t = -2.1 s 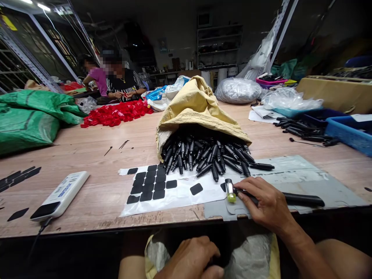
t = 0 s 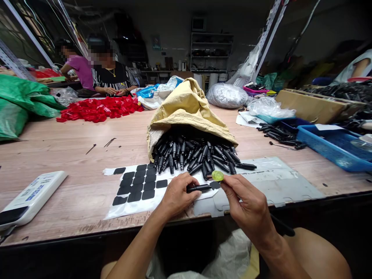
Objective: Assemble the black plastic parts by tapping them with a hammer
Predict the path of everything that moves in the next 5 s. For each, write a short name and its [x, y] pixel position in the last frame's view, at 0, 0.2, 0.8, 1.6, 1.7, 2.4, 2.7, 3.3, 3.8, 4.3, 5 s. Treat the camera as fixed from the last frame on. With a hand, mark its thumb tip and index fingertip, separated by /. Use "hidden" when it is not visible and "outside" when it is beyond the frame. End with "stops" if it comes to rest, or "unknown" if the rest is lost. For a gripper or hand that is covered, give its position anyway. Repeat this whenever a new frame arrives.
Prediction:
small hammer with yellow-green tip and black handle: [250, 201] [247, 205] [257, 196] stops
black plastic part: [198, 188] [196, 188] [198, 181] [200, 184] [199, 183] [198, 185] [200, 186] [199, 186] [197, 185] [199, 184] [199, 192]
left hand: [199, 192]/[199, 188] [200, 192]/[199, 188] [196, 178]/[195, 189] [197, 183]/[200, 189] [196, 181]/[195, 193] [200, 189]/[201, 184] [197, 188]/[199, 186] [196, 189]/[199, 186] [198, 189]/[199, 186] [198, 187]/[200, 184] [199, 195]/[201, 193]
right hand: [225, 186]/[216, 177] [223, 188]/[215, 181] [230, 186]/[224, 180] [204, 179]/[204, 183] [205, 177]/[203, 184] [203, 188]/[201, 184] [206, 189]/[205, 191] [204, 191]/[203, 187] [223, 143]/[237, 107] [202, 197]/[198, 182] [204, 196]/[211, 202]

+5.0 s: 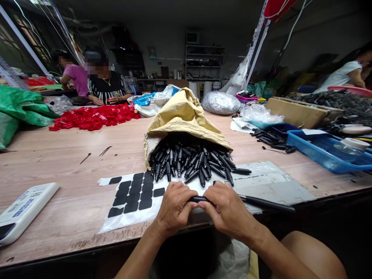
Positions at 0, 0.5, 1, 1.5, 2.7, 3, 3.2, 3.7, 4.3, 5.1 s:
small hammer with yellow-green tip and black handle: [251, 200] [251, 200] [252, 200] [253, 200] [247, 210] [247, 200] [245, 197] stops
black plastic part: [196, 199] [203, 260] hidden hidden hidden hidden hidden hidden hidden hidden
black plastic part: hidden hidden hidden [195, 195] [196, 195] [192, 190] [192, 189] [213, 258] hidden hidden
black plastic part: hidden hidden hidden hidden hidden hidden hidden hidden [167, 168] [176, 175]
left hand: [197, 202]/[199, 200] [201, 262]/[209, 249] [180, 167]/[174, 171] [198, 199]/[198, 195] [197, 199]/[197, 196] [191, 184]/[190, 199] [191, 184]/[190, 198] [210, 261]/[211, 261] [171, 169]/[165, 171] [177, 179]/[177, 174]
right hand: [202, 203]/[209, 209] [243, 191]/[242, 190] [243, 189]/[241, 190] [240, 195]/[238, 193] [235, 203]/[227, 189] [238, 199]/[231, 195] stops

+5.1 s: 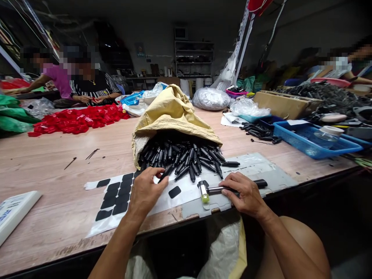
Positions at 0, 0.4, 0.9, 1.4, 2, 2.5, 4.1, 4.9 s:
small hammer with yellow-green tip and black handle: [232, 188] [234, 185] [223, 193] [235, 196] [239, 189] [237, 187] [237, 187] [234, 196]
black plastic part: [166, 173] [189, 188] [189, 190] [190, 190] [189, 185] [189, 184] hidden hidden
black plastic part: hidden hidden hidden hidden hidden hidden [155, 170] [189, 193]
left hand: [167, 177]/[167, 171] [190, 193]/[190, 189] [190, 194]/[191, 190] [191, 194]/[192, 189] [186, 182]/[184, 194] [185, 179]/[187, 193] [158, 176]/[155, 178] [188, 197]/[191, 192]
right hand: [226, 189]/[221, 186] [228, 186]/[223, 183] [216, 192]/[206, 183] [225, 193]/[215, 182] [230, 188]/[224, 185] [229, 187]/[223, 185] [227, 188]/[221, 182] [224, 189]/[216, 180]

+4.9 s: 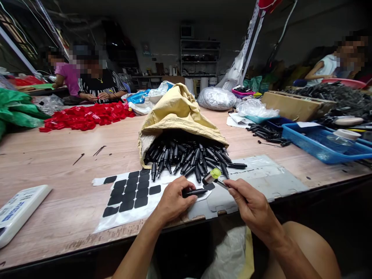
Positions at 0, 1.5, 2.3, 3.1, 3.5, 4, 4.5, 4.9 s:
small hammer with yellow-green tip and black handle: [243, 198] [239, 187] [239, 188] [241, 188] [250, 189] [233, 197] [242, 195] [233, 187]
black plastic part: [194, 193] [190, 180] hidden hidden hidden hidden hidden hidden
black plastic part: hidden hidden hidden [181, 177] [198, 193] [193, 193] [195, 189] [185, 180]
left hand: [194, 197]/[196, 193] [188, 176]/[191, 189] unknown
right hand: [232, 191]/[224, 181] [230, 188]/[224, 185] [230, 190]/[224, 184] [228, 190]/[224, 185] [236, 186]/[230, 179] [221, 194]/[213, 186] [229, 193]/[223, 186] [222, 189]/[217, 186]

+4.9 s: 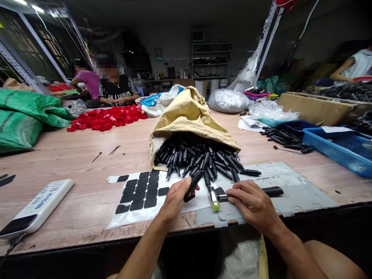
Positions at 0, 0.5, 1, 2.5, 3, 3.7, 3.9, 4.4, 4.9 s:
small hammer with yellow-green tip and black handle: [246, 195] [246, 196] [247, 195] [246, 196] [245, 195] [259, 199] [251, 207] [250, 207] [260, 206]
black plastic part: hidden hidden hidden hidden [162, 172] [202, 197] [200, 197] [201, 196] [202, 192]
left hand: [191, 177]/[199, 190] [189, 177]/[195, 185] [200, 187]/[194, 182] [197, 206]/[196, 207] [166, 177]/[164, 177] [203, 203]/[203, 197] [202, 202]/[202, 195] [201, 200]/[202, 197] [200, 190]/[198, 198]
right hand: [233, 196]/[228, 193] [235, 198]/[228, 192] [238, 199]/[232, 194] [238, 199]/[233, 194] [236, 199]/[231, 193] [242, 194]/[237, 185] [235, 199]/[227, 189] [234, 201]/[222, 190] [245, 197]/[236, 189]

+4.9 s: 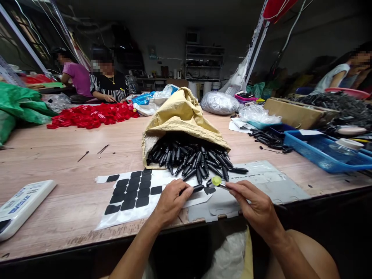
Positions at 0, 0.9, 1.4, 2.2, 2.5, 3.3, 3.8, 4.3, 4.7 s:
small hammer with yellow-green tip and black handle: [246, 200] [239, 193] [239, 194] [240, 194] [240, 193] [236, 197] [239, 196] [246, 193] [241, 190]
black plastic part: [194, 190] [208, 246] hidden hidden hidden hidden hidden hidden hidden
black plastic part: hidden hidden hidden [191, 176] [191, 176] [193, 194] stops
left hand: [192, 188]/[191, 196] [204, 245]/[206, 244] unknown
right hand: [233, 193]/[225, 185] [230, 196]/[225, 192] [230, 196]/[225, 192] [230, 196]/[225, 192] [230, 196]/[225, 192] [223, 195]/[215, 188] [225, 194]/[217, 186] [234, 192]/[227, 187] [233, 192]/[229, 189]

